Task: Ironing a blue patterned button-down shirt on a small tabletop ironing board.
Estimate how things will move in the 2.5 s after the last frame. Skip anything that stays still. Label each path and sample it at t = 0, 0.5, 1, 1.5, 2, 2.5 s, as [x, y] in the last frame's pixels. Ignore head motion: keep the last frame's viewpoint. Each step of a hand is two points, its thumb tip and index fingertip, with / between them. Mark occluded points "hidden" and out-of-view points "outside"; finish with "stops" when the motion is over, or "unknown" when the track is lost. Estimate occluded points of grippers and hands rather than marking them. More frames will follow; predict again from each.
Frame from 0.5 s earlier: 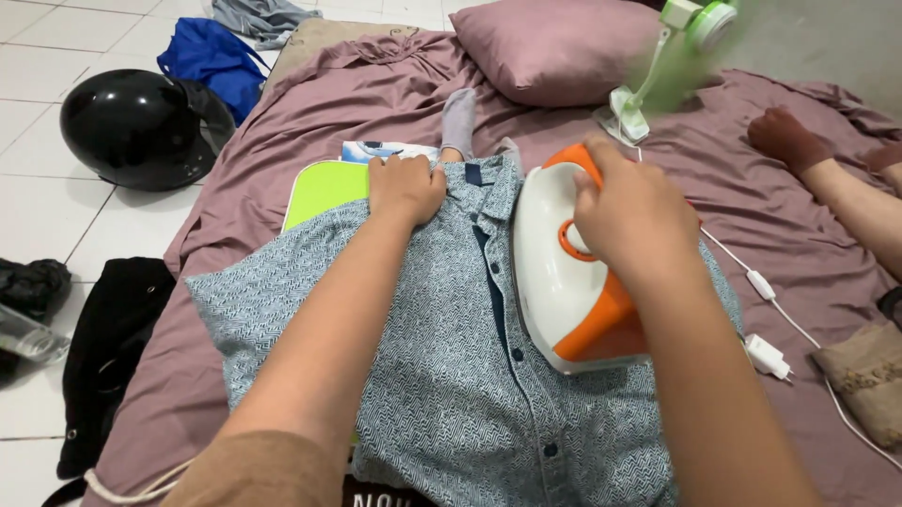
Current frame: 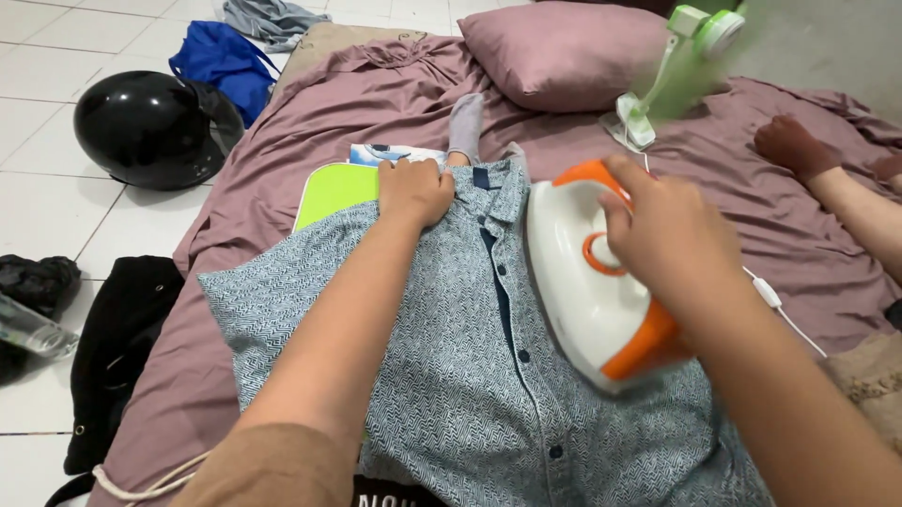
white and orange iron: [603, 275] [651, 313] [620, 272] [588, 318] [592, 284] [602, 301]
right hand: [606, 202]/[612, 160] [660, 242]/[669, 191] [616, 205]/[615, 156] [584, 248]/[589, 195] [592, 212]/[598, 164] [604, 229]/[607, 175]

